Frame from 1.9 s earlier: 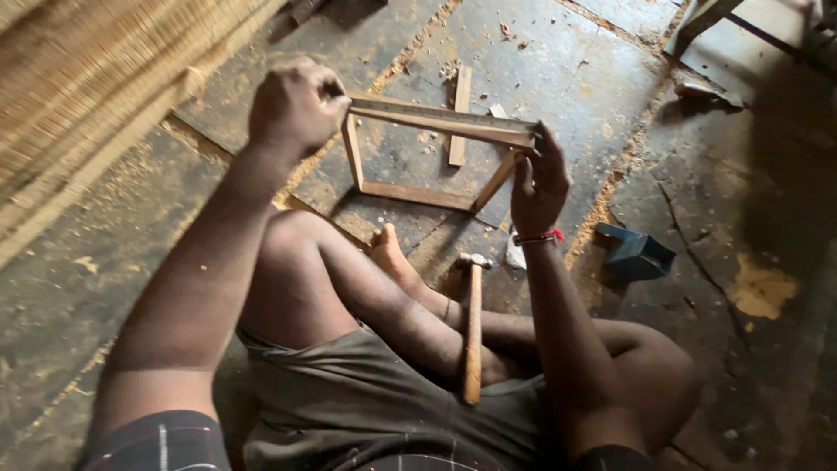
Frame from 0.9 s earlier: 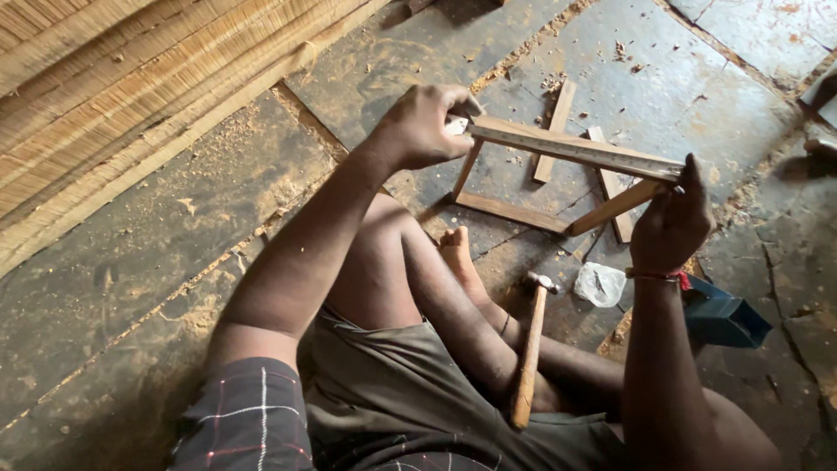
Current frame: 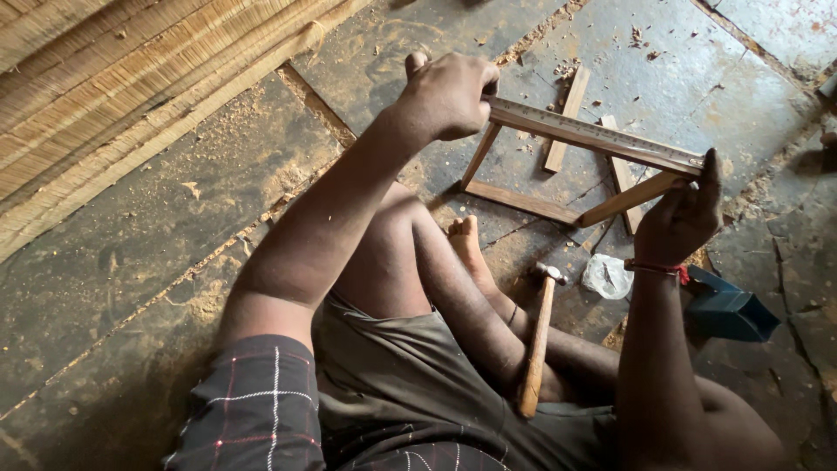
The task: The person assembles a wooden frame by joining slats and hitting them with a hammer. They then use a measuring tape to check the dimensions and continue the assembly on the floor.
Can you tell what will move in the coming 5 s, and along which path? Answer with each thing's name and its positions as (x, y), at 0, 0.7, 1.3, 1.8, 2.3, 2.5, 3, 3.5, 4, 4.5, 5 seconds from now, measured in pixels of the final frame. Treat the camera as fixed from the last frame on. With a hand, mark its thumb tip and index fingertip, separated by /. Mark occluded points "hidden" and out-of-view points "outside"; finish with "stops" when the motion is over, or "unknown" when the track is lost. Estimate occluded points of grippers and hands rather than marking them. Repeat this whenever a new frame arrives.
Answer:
rectangular wooden frame: (586, 139) (587, 137) (568, 146) (569, 140) (566, 148) (563, 140) (556, 124) (555, 110) (562, 124) stops
blue tape measure: (484, 102) (484, 119) (471, 110) (476, 101) (400, 114) (380, 148) hidden hidden hidden (389, 144) (389, 144)
left hand: (471, 105)/(481, 100) (490, 125)/(482, 110) (453, 105)/(468, 106) (455, 101)/(468, 104) (437, 93)/(424, 65) (395, 142)/(393, 138) (443, 171)/(462, 127) (460, 165)/(467, 144) (470, 150)/(470, 114) (479, 136)/(479, 94) (478, 129)/(477, 93)
right hand: (689, 189)/(714, 152) (691, 186)/(711, 149) (670, 188)/(690, 153) (670, 190)/(691, 154) (658, 190)/(686, 156) (648, 190)/(682, 160) (611, 198)/(632, 173) (595, 288)/(593, 283) (588, 283)/(588, 280) (591, 291)/(596, 285) (589, 287)/(601, 283)

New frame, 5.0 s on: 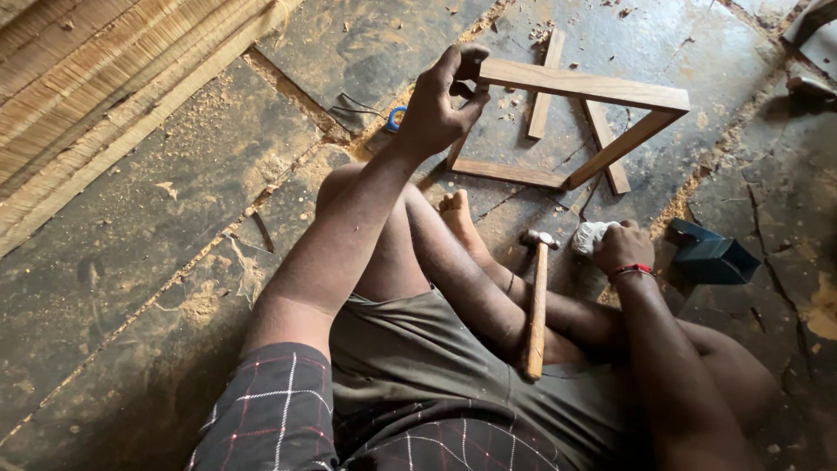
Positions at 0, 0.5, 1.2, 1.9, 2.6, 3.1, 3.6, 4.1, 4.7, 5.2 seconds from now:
rectangular wooden frame: (582, 85) (584, 85) (585, 104) (605, 96) (588, 99) (599, 97) (595, 92) (601, 86) (598, 89) (606, 82)
small metal nail: hidden hidden (633, 166) (512, 68) (507, 76) (505, 75) (499, 70) hidden hidden hidden
left hand: (489, 94)/(487, 54) (492, 90)/(487, 56) (503, 78)/(507, 73) (503, 77)/(508, 60) (496, 78)/(504, 72) (498, 80)/(504, 71) (494, 75)/(500, 62) (504, 73)/(507, 63) (505, 71)/(508, 61) (497, 59)/(495, 46)
right hand: (597, 242)/(608, 237) (601, 239)/(605, 234) (623, 185)/(624, 181) (523, 69)/(520, 59) (578, 107)/(579, 97) (537, 335)/(560, 299) (501, 136)/(510, 113) (496, 108)/(513, 89) (505, 120)/(508, 99) (501, 86)/(506, 73)

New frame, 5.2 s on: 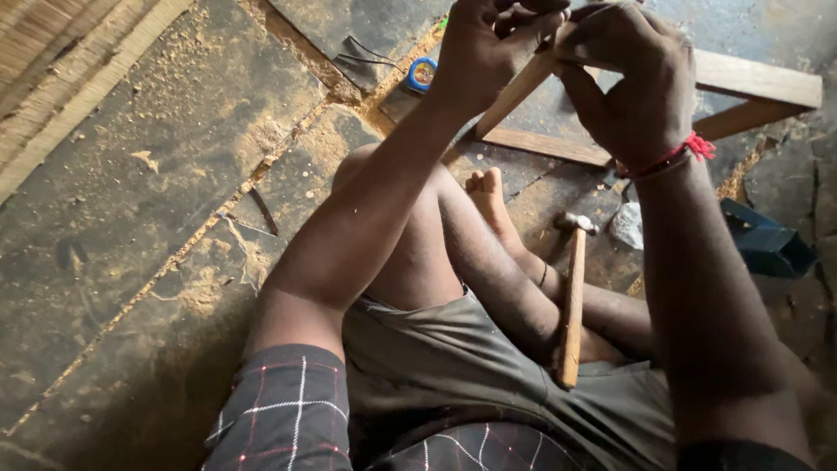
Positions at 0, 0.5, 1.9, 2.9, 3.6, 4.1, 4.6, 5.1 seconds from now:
rectangular wooden frame: (706, 72) (712, 71) (706, 76) (703, 79) (703, 81) (704, 88) (700, 88) (706, 91)
left hand: (557, 19)/(558, 2) (550, 20)/(551, 16) (553, 25)/(550, 16) (552, 26)/(547, 9) (566, 21)/(560, 5) (565, 47)/(562, 32) stops
right hand: (563, 65)/(574, 50) (564, 63)/(573, 48) (567, 68)/(572, 57) (555, 61)/(569, 57) (571, 72)/(579, 61) (570, 75)/(595, 56) (571, 82)/(592, 58) (571, 83)/(587, 66)

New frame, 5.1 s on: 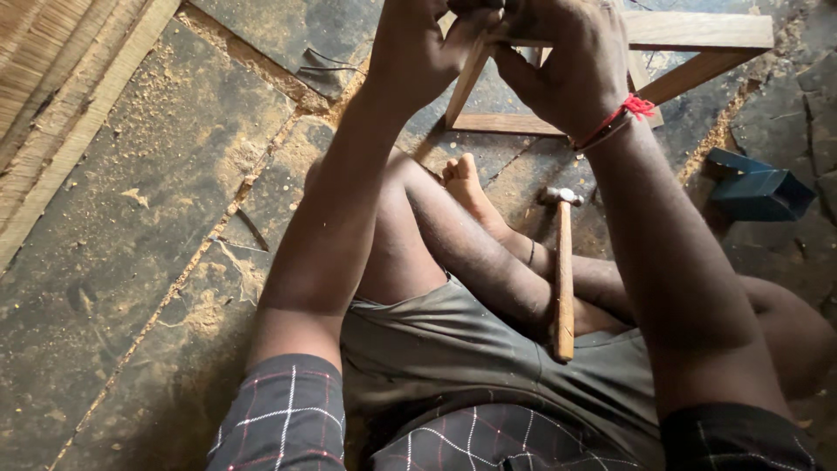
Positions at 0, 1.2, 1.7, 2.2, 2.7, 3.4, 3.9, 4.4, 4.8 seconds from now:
rectangular wooden frame: (641, 30) (617, 8) (620, 14) (629, 13) (618, 16) (622, 8) (617, 12) (630, 32) outside
wooden-handled hammer: (565, 272) (580, 258) (589, 63) (609, 36) (603, 53) (608, 68) (602, 84) (622, 102) (622, 15)
left hand: (488, 14)/(487, 0) (479, 9)/outside (482, 6)/outside (481, 6)/outside (476, 7)/outside (500, 33)/outside (485, 29)/outside (494, 29)/(482, 3) outside
right hand: (501, 50)/(512, 29) (581, 297)/(576, 260) (643, 183)/(658, 91) (643, 178)/(662, 91) (642, 178)/(655, 94) (629, 169)/(644, 94) (640, 186)/(638, 107) (660, 190)/(654, 112) (661, 139)/(670, 50)

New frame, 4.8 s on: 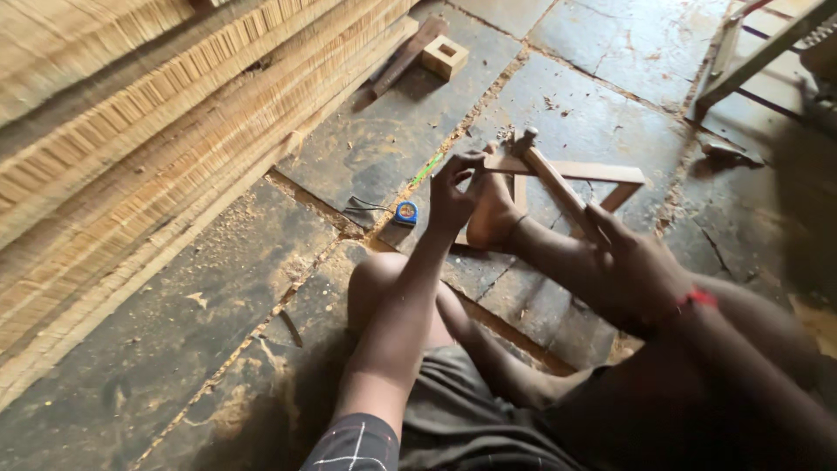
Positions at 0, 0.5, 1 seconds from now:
rectangular wooden frame: (565, 170) (552, 146) (552, 142)
wooden-handled hammer: (560, 191) (550, 169) (554, 172)
left hand: (485, 174)/(482, 159) (481, 157)/(467, 140) (483, 163)/(474, 148)
right hand: (599, 255)/(590, 208) (578, 224)/(574, 180) (580, 226)/(579, 186)

